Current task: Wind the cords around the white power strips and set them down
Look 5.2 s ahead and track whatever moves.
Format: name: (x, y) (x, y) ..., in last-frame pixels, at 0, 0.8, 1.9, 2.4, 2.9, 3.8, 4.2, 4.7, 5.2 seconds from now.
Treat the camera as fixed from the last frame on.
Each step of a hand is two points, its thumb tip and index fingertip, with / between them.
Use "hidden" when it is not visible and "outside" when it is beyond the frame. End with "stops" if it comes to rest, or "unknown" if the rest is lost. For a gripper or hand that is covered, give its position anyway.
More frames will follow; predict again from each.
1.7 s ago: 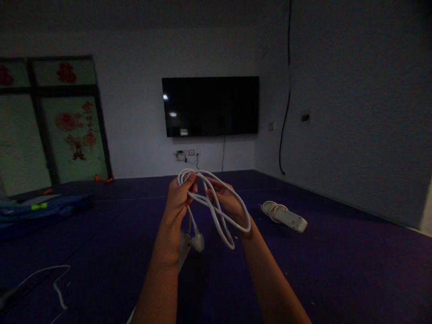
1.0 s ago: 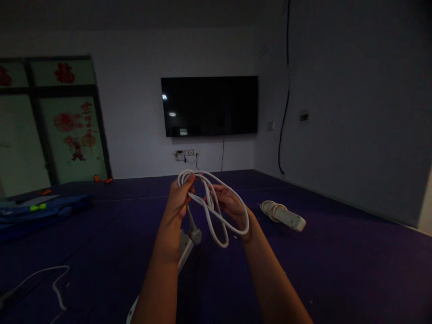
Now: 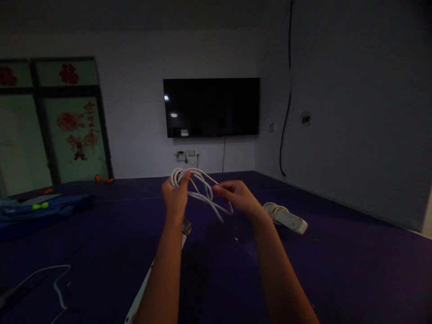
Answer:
white power strip with cord: (183, 240) (151, 258) (146, 262) (173, 239) (182, 239) (171, 231) (150, 254) (145, 242) (179, 247)
left hand: (191, 173)/(188, 177) (201, 180)/(193, 185) (206, 184)/(198, 187) (197, 180)/(196, 170) (187, 171)/(183, 160) (185, 171)/(189, 183) (193, 173)/(190, 189) (184, 173)/(184, 188) (205, 189)/(197, 205)
right hand: (214, 186)/(213, 194) (240, 163)/(236, 176) (274, 161)/(281, 164) (246, 172)/(252, 159) (221, 188)/(218, 182) (255, 159)/(247, 169) (381, 160)/(359, 177) (316, 156)/(304, 162) (303, 156)/(283, 154)

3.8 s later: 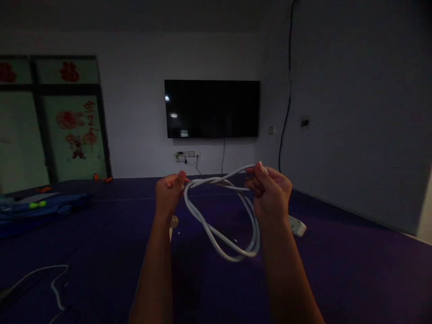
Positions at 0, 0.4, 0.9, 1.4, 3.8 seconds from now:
white power strip with cord: (171, 232) (151, 255) (146, 243) (179, 248) (193, 248)
left hand: (186, 172)/(189, 185) (194, 174)/(191, 190) (185, 174)/(184, 189) (206, 190)/(197, 207) (218, 194)/(214, 177)
right hand: (256, 162)/(248, 172) (379, 166)/(358, 181) (315, 160)/(303, 166) (303, 160)/(283, 157) (233, 163)/(212, 165)

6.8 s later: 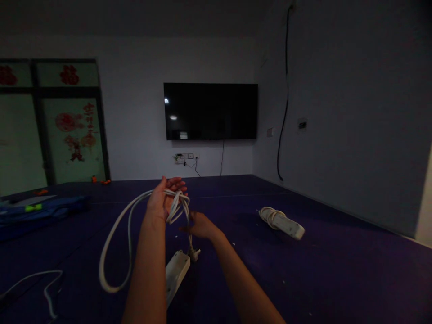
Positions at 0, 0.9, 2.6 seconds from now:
white power strip with cord: (175, 273) (206, 222) (236, 239)
left hand: (166, 178)/(178, 180) (144, 172)/(156, 166) (217, 232)/(215, 235)
right hand: (179, 232)/(178, 221) (215, 187)/(214, 192) (223, 179)/(218, 180)

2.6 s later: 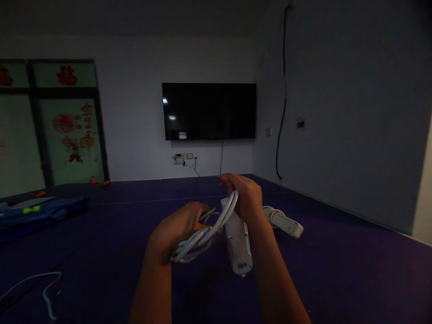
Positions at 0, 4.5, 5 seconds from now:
white power strip with cord: (237, 238) (216, 272) (212, 272)
left hand: (217, 232)/(215, 234) (232, 183)/(219, 205) (235, 185)/(240, 191)
right hand: (223, 178)/(218, 179) (222, 171)/(196, 188) (227, 183)/(206, 176)

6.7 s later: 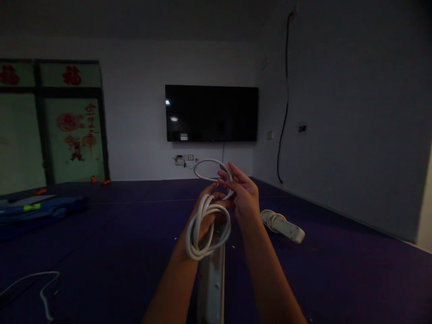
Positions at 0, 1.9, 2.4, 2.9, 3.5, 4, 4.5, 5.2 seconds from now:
white power strip with cord: (212, 274) (219, 281) (216, 277) (214, 275) (218, 272) (215, 267) (221, 271) (223, 272)
right hand: (225, 180)/(227, 164) (224, 195)/(229, 210) (216, 196)/(214, 201) (193, 205)/(188, 209) (220, 206)/(217, 213) (244, 183)/(236, 189) (253, 184)/(243, 190) (237, 181)/(229, 169)

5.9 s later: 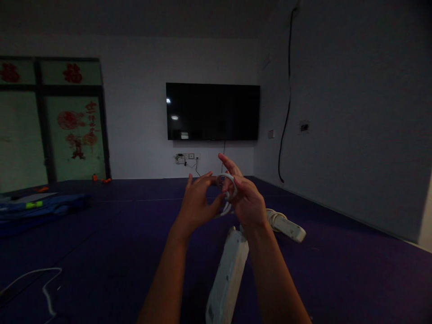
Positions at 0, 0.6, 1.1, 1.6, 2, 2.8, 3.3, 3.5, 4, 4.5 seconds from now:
white power strip with cord: (228, 272) (221, 270) (216, 271) (216, 272) (215, 271) (207, 264) (202, 263) (200, 256) (170, 259) (156, 236)
left hand: (224, 197)/(225, 182) (209, 185)/(203, 188) (187, 174)/(186, 181) (180, 174)/(178, 178) (177, 172)/(174, 179) (189, 171)/(194, 176) (209, 197)/(200, 185) (211, 226)/(218, 216) (189, 244)/(184, 233) (163, 238)/(153, 231)
right hand: (235, 175)/(222, 191) (224, 176)/(218, 179) (204, 192)/(197, 183) (189, 206)/(188, 192) (195, 208)/(189, 191) (208, 193)/(203, 185) (212, 188)/(207, 184) (217, 187)/(211, 175) (192, 198)/(189, 191) (179, 207)/(179, 205)

